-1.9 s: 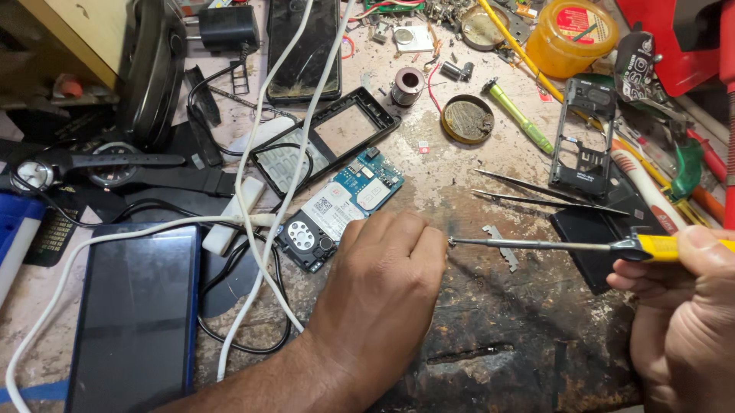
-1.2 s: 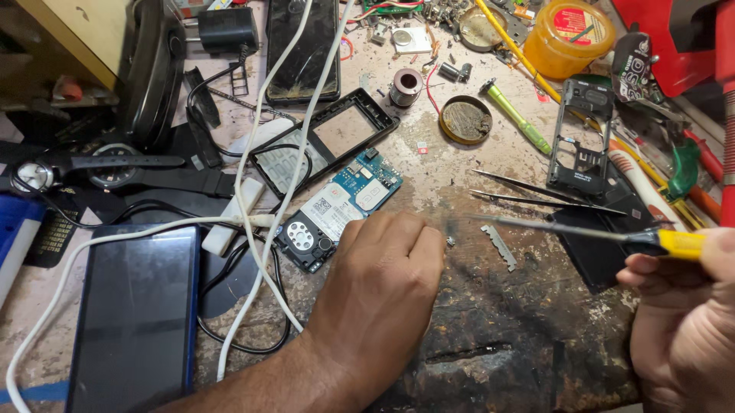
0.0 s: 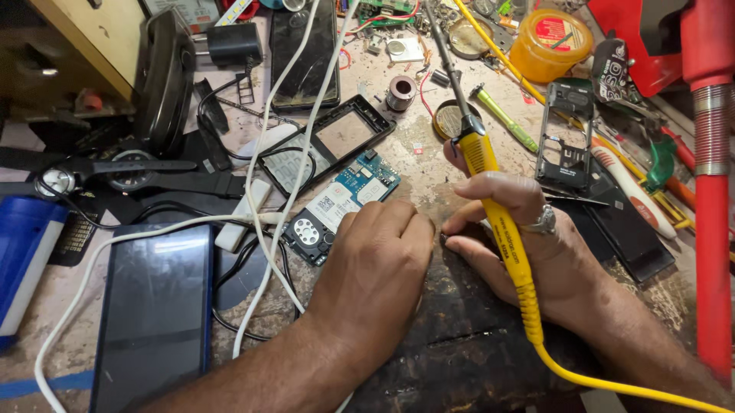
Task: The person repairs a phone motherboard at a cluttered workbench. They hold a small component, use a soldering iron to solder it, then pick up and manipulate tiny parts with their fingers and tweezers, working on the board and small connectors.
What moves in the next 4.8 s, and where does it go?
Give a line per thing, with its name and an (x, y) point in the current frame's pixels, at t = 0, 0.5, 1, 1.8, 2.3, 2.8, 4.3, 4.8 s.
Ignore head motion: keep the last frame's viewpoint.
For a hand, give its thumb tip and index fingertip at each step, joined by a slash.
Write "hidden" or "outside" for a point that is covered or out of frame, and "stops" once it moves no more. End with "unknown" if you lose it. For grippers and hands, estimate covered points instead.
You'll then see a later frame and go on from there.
yellow soldering iron: (478, 155) (468, 155) (473, 152) outside outside outside outside hidden
left hand: (412, 258)/(419, 243) (406, 253)/(416, 239) (407, 250)/(414, 237) (415, 243)/(418, 232) (442, 262)/(423, 236) (453, 282)/(421, 231) (416, 270)/(420, 267) (409, 264)/(415, 261)
right hand: (457, 244)/(476, 186) (452, 242)/(463, 185) (454, 240)/(467, 178) outside outside (498, 241)/(474, 204) (459, 268)/(463, 250) (443, 268)/(450, 250)

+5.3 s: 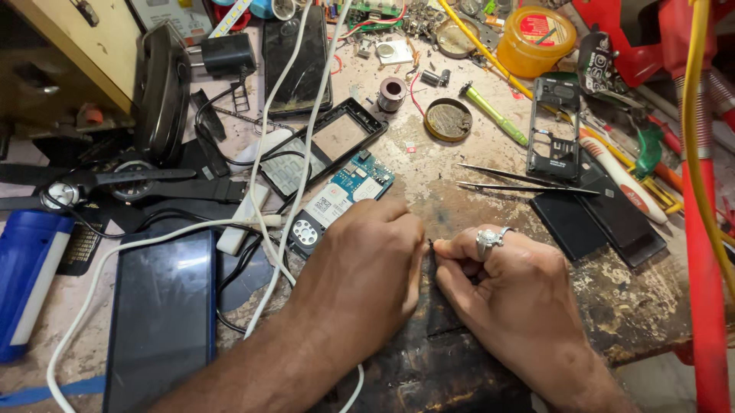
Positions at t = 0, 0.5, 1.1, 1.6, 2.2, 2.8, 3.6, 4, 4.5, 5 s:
tiny metal connector: (431, 242) (458, 241) (439, 242) (436, 243) (448, 254) (463, 250) (451, 259) stops
left hand: (413, 252)/(403, 258) (409, 257)/(406, 262) (411, 260)/(411, 258) (413, 250)/(409, 258) (408, 204)/(411, 177) (455, 260)/(447, 214) (441, 258)/(428, 245) (426, 226)/(423, 214) (440, 261)/(435, 250) (439, 259)/(431, 251)
right hand: (442, 264)/(448, 247) (468, 263)/(474, 243) (451, 263)/(456, 245) (449, 263)/(452, 244) (464, 258)/(471, 233) (478, 255)/(479, 246) (466, 263)/(466, 257) (469, 261)/(471, 257) stops

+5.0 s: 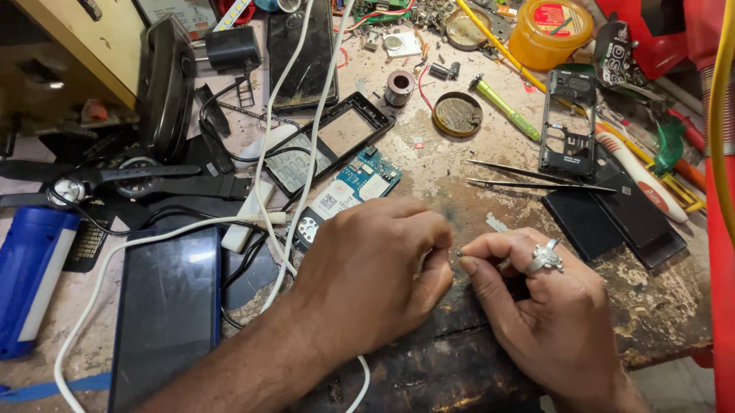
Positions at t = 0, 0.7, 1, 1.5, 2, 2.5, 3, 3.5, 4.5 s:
tiny metal connector: (458, 255) (463, 246) (453, 243) (456, 233) stops
left hand: (447, 258)/(439, 250) (446, 226)/(440, 233) (414, 204)/(426, 198) (405, 196)/(422, 179) (433, 207)/(435, 146) (441, 215)/(429, 132) (454, 262)/(468, 161) (467, 247)/(459, 235) (424, 239)/(416, 241)
right hand: (472, 260)/(478, 249) (471, 259)/(479, 244) (465, 252)/(467, 237) (464, 241)/(470, 227) (490, 261)/(492, 211) (477, 262)/(480, 198) (490, 238)/(491, 235) (495, 239)/(488, 238) outside

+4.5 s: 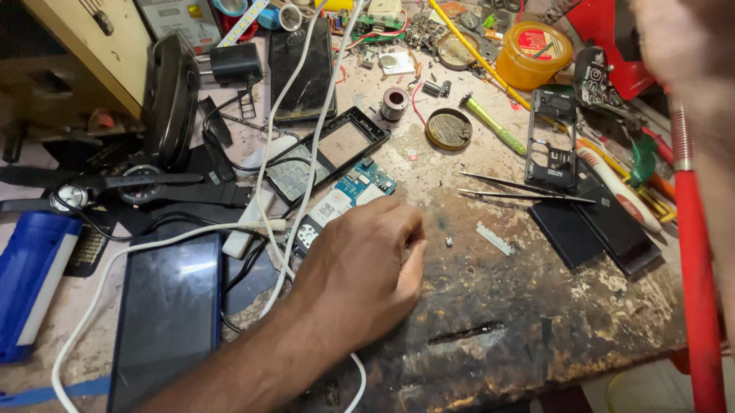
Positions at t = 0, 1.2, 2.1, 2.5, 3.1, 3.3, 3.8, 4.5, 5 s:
yellow soldering iron: hidden (662, 144) (623, 185) (619, 186) (617, 194) (618, 201) (623, 217) (627, 212) (625, 211)
left hand: (417, 247)/(409, 249) (403, 269)/(406, 256) (399, 267)/(413, 263) (400, 271)/(414, 260) (425, 273)/(412, 261) (429, 263)/(414, 267) stops
right hand: (613, 13)/(628, 15) (659, 148)/(642, 145) (664, 165)/(643, 174) (665, 163)/(643, 179) (664, 172)/(643, 182) (666, 180)/(645, 186) (663, 193)/(645, 193) (659, 195)/(646, 190) (664, 191)/(642, 191)

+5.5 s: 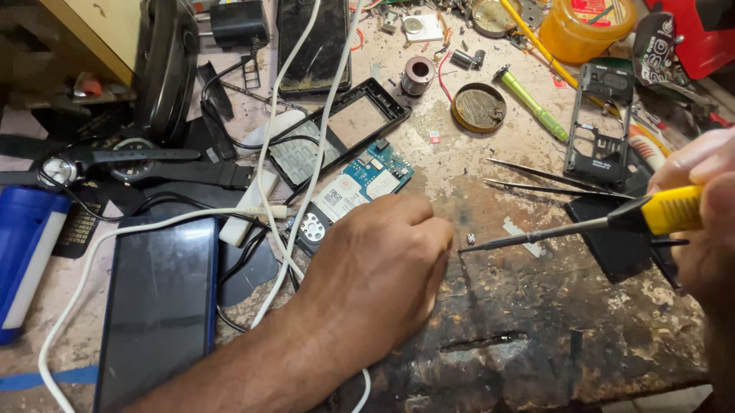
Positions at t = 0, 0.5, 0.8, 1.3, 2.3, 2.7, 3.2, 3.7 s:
yellow soldering iron: (670, 210) (658, 208) (658, 209) (657, 207) (719, 213) (594, 223) (578, 216) (540, 206)
tiny metal connector: (471, 239) (471, 239) (471, 239) (471, 239) (468, 238) (488, 258) (477, 248) (467, 238)
left hand: (440, 254)/(426, 260) (430, 251)/(433, 257) (422, 251)/(427, 252) (418, 249)/(421, 253) (452, 241)/(446, 239) (476, 263)/(470, 250) (460, 256)/(460, 248) (442, 281)/(447, 263)
right hand: (727, 183)/(696, 190) (713, 192)/(698, 190) (711, 198)/(692, 195) (713, 191)/(693, 190) (586, 250)/(628, 228) (507, 277)/(540, 262) (509, 270)/(538, 253) (491, 257)/(507, 238)

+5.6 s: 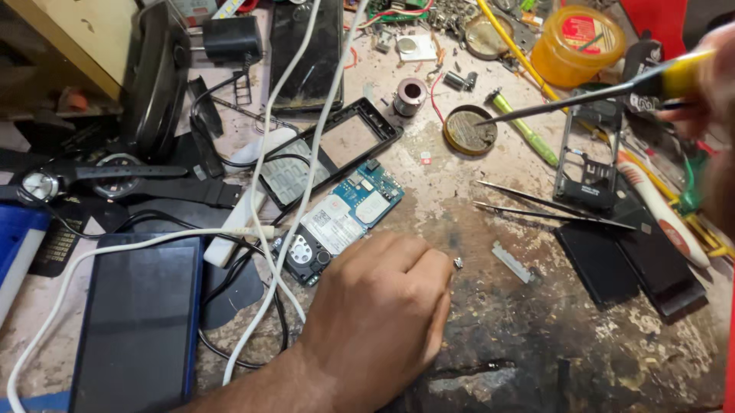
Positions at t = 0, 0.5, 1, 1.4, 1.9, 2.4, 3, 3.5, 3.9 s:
yellow soldering iron: (682, 76) (648, 90) (693, 109) (665, 107) (644, 110) (696, 138) (700, 238) stops
right hand: (699, 81)/(680, 88) (695, 77)/(667, 94) (709, 124)/(680, 141) (707, 99)/(668, 123) (700, 95)/(657, 127) (698, 184)/(684, 195) (666, 202)/(681, 201) (654, 214)/(687, 209) (659, 218)/(678, 213)

